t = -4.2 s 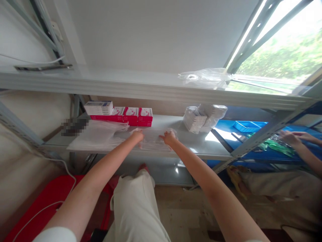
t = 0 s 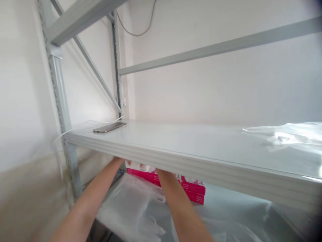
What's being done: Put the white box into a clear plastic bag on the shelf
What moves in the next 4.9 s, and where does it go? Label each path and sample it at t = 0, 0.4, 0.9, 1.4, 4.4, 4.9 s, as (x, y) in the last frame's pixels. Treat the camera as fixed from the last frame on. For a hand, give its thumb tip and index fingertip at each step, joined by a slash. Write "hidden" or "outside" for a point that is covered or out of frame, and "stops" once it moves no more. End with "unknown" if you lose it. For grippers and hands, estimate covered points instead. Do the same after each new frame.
stack of white and blue boxes: (141, 167) (137, 201) outside outside outside outside
clear plastic bag: (221, 231) (221, 231) (221, 231) (221, 231) outside outside
right hand: (155, 181)/(152, 174) (159, 228)/(142, 195) outside/(204, 208) outside/(211, 220) outside outside

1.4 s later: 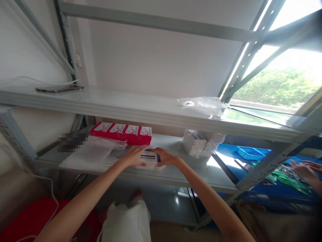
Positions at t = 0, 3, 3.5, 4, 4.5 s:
clear plastic bag: (148, 166) (148, 161) (148, 158) (148, 159) (147, 156)
left hand: (144, 166)/(149, 147) (137, 145)/(137, 147) (133, 159)/(131, 148) (128, 159)/(127, 163) (132, 144)/(132, 148)
right hand: (158, 168)/(150, 149) (163, 165)/(164, 164) (169, 158)/(168, 160) (169, 160)/(167, 164) (172, 147)/(172, 154)

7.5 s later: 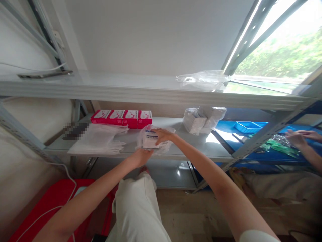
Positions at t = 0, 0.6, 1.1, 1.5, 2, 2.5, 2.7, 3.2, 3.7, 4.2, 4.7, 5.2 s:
clear plastic bag: (152, 140) (153, 139) (151, 138) (151, 135) (151, 134) (149, 136) (148, 136) (150, 133) (151, 135) (147, 135) stops
left hand: (146, 155)/(152, 154) (147, 154)/(156, 146) (132, 125)/(136, 130) (133, 119)/(140, 119) (136, 117)/(139, 116) (145, 152)/(140, 141) (149, 149)/(143, 141) (147, 141)/(145, 137) (144, 140)/(143, 137) (137, 133)/(136, 131) (135, 127)/(134, 128) (141, 123)/(138, 122)
right hand: (156, 146)/(149, 130) (155, 144)/(148, 131) (170, 128)/(167, 129) (168, 121)/(165, 121) (167, 118)/(166, 118) (166, 135)/(163, 135) (164, 136)/(162, 136) (165, 135)/(163, 135) (167, 135)/(166, 137) (160, 134)/(160, 125) (159, 123)/(158, 126) (152, 121)/(152, 122)

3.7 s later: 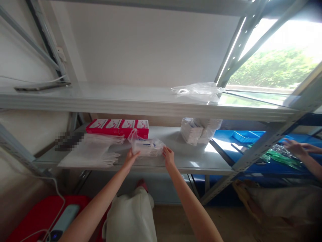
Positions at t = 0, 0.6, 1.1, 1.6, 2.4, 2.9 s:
stack of white and blue boxes: (149, 148) (142, 151) stops
clear plastic bag: (147, 146) (143, 146) (143, 146) (143, 146) (141, 148) (143, 152)
left hand: (140, 151)/(138, 148) (132, 144)/(132, 142) (130, 138)/(129, 138) (137, 134)/(134, 132) (137, 129)/(140, 133) (146, 133)/(148, 134)
right hand: (163, 146)/(162, 148) (156, 145)/(156, 136) (155, 134)/(154, 136) (147, 132)/(147, 132) (145, 126)/(146, 131) (139, 140)/(138, 137)

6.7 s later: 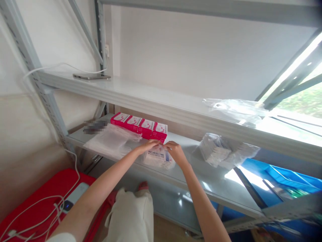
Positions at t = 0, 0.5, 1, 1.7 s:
right hand: (166, 147)/(162, 148) (167, 150)/(165, 153) (162, 164)/(160, 161) (155, 175)/(171, 159)

